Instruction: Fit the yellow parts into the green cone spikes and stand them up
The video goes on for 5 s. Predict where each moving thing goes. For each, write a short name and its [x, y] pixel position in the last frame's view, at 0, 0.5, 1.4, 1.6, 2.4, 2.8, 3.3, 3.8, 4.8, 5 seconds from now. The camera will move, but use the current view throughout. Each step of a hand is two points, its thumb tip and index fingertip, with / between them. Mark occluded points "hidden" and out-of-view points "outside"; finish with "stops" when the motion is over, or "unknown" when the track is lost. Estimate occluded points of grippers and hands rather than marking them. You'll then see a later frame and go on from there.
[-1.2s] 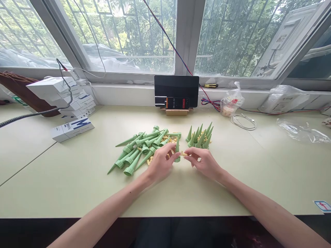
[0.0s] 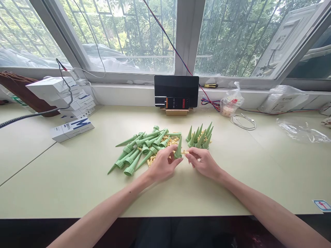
right hand: [186, 154]/[186, 159] [186, 155]/[193, 164] [186, 155]/[186, 155] [186, 155]/[186, 158] [186, 156]/[185, 156] [186, 155]/[188, 162] [187, 153]/[188, 160] [187, 155]/[186, 155] [185, 156]/[186, 161] [184, 160]/[185, 158]

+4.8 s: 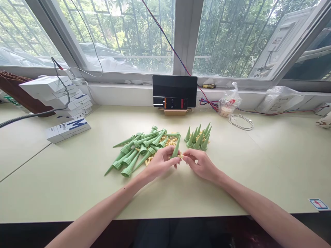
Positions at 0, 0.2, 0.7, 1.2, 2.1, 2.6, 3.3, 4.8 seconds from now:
right hand: [184, 157]/[184, 161] [182, 160]/[183, 159] [183, 160]/[184, 164] [184, 159]/[187, 168] [183, 159]/[183, 162] [184, 159]/[183, 162] [184, 159]/[186, 165] [183, 159]/[182, 160]

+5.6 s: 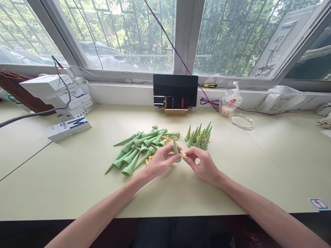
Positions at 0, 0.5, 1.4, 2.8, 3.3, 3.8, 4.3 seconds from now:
left hand: [182, 155]/[184, 152] [182, 156]/[185, 147] [182, 157]/[185, 148] [183, 156]/[181, 156] [182, 158]/[182, 158] stops
right hand: [184, 158]/[185, 158] [183, 162]/[185, 165] [182, 164]/[181, 165] [183, 157]/[181, 157] [183, 158]/[183, 161] stops

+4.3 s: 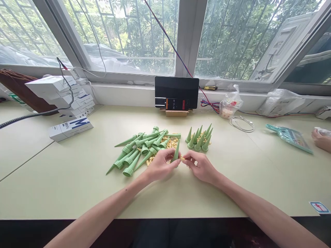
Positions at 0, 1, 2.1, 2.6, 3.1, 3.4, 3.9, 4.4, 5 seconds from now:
green cone spike: [176, 152] [178, 151] [203, 149] stops
small yellow plastic part: [183, 159] [183, 152] hidden hidden hidden hidden hidden hidden hidden
left hand: [183, 161]/[182, 160] [181, 159]/[181, 150] [182, 160]/[183, 159] [182, 159]/[184, 158] [182, 159]/[184, 158] [182, 160]/[184, 158] [185, 168]/[183, 170] [184, 184]/[178, 186] [185, 183]/[178, 186]
right hand: [184, 160]/[184, 163] [189, 150]/[187, 147] [206, 142]/[209, 149] [204, 143]/[206, 146] [204, 143]/[206, 145] [205, 142]/[205, 143] [193, 153]/[193, 158] [167, 152]/[169, 150] [164, 155]/[168, 152]

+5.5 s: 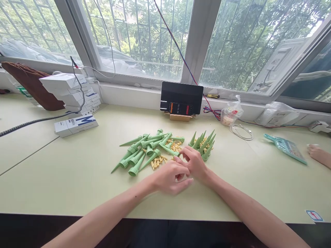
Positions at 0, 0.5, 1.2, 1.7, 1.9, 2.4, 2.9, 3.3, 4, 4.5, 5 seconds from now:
green cone spike: [170, 151] [174, 144] [167, 137] [164, 138] [166, 139] [169, 141] stops
left hand: [190, 181]/[183, 184] [178, 146]/[174, 159] [171, 138]/[168, 146] [166, 135]/[168, 141] [167, 136]/[170, 141] [169, 137]/[173, 142] stops
right hand: [176, 157]/[180, 158] [180, 151]/[181, 153] [181, 150]/[179, 151] [179, 156]/[176, 156] stops

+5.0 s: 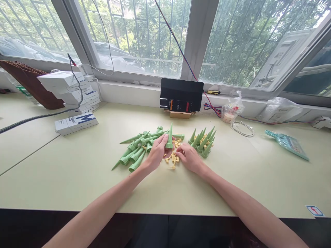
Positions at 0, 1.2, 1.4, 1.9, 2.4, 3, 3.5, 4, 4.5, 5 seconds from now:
green cone spike: [170, 138] [170, 140] [172, 141] [186, 167] [186, 165] [188, 167] [185, 162] [183, 157] [175, 143] [178, 145]
left hand: [171, 135]/[174, 140] [172, 136]/[169, 145] [173, 137]/[172, 146] [190, 164]/[182, 174] [187, 163]/[179, 172] [188, 165]/[183, 172] [184, 161]/[177, 168] [182, 155]/[177, 164] [176, 140]/[173, 148] [180, 144]/[180, 148]
right hand: [177, 152]/[178, 155] [177, 155]/[177, 154] [177, 155]/[178, 156] [179, 161]/[180, 158] [180, 159]/[180, 159] [179, 155]/[183, 160] [180, 152]/[182, 159] [186, 147]/[189, 154] [186, 148]/[186, 156] [191, 146]/[187, 152]

